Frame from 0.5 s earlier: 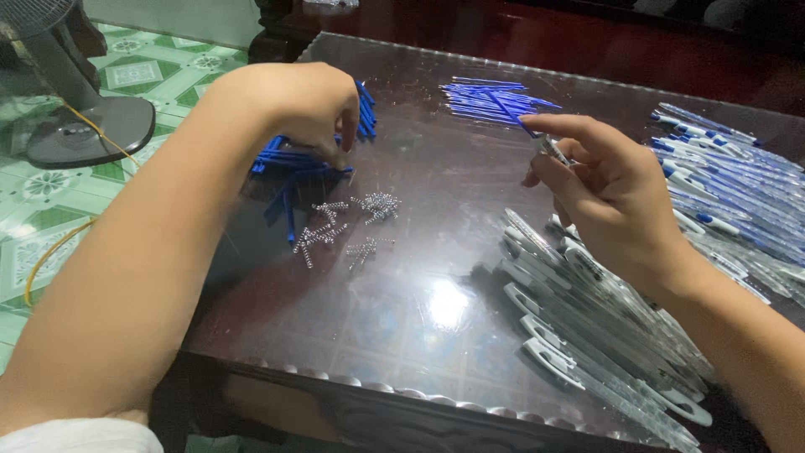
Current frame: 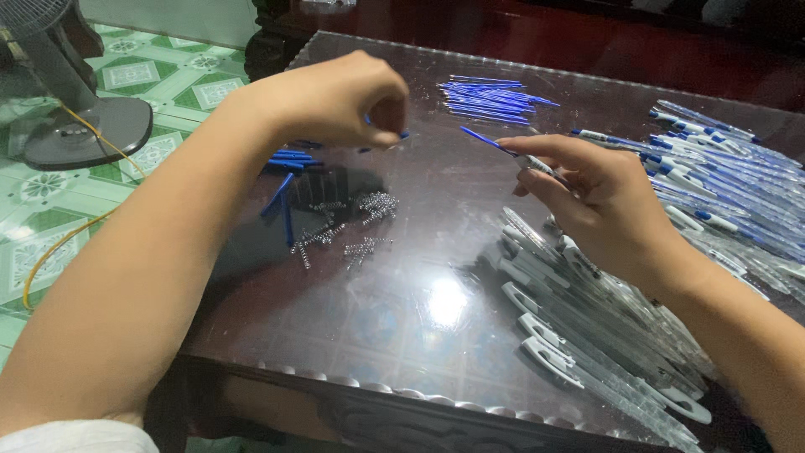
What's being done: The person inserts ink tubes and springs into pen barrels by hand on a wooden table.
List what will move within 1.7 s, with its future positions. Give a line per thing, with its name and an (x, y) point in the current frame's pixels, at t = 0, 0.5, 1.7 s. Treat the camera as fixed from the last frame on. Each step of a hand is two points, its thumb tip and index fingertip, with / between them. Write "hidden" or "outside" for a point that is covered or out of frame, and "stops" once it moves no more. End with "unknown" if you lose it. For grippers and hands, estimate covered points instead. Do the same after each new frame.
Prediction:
short blue plastic tube: (385, 142) (465, 80) (513, 161)
left hand: (387, 141)/(390, 137) (467, 57)/(476, 46) (513, 169)/(491, 171)
right hand: (525, 182)/(505, 143) (533, 170)/(518, 135) (535, 185)/(530, 161)

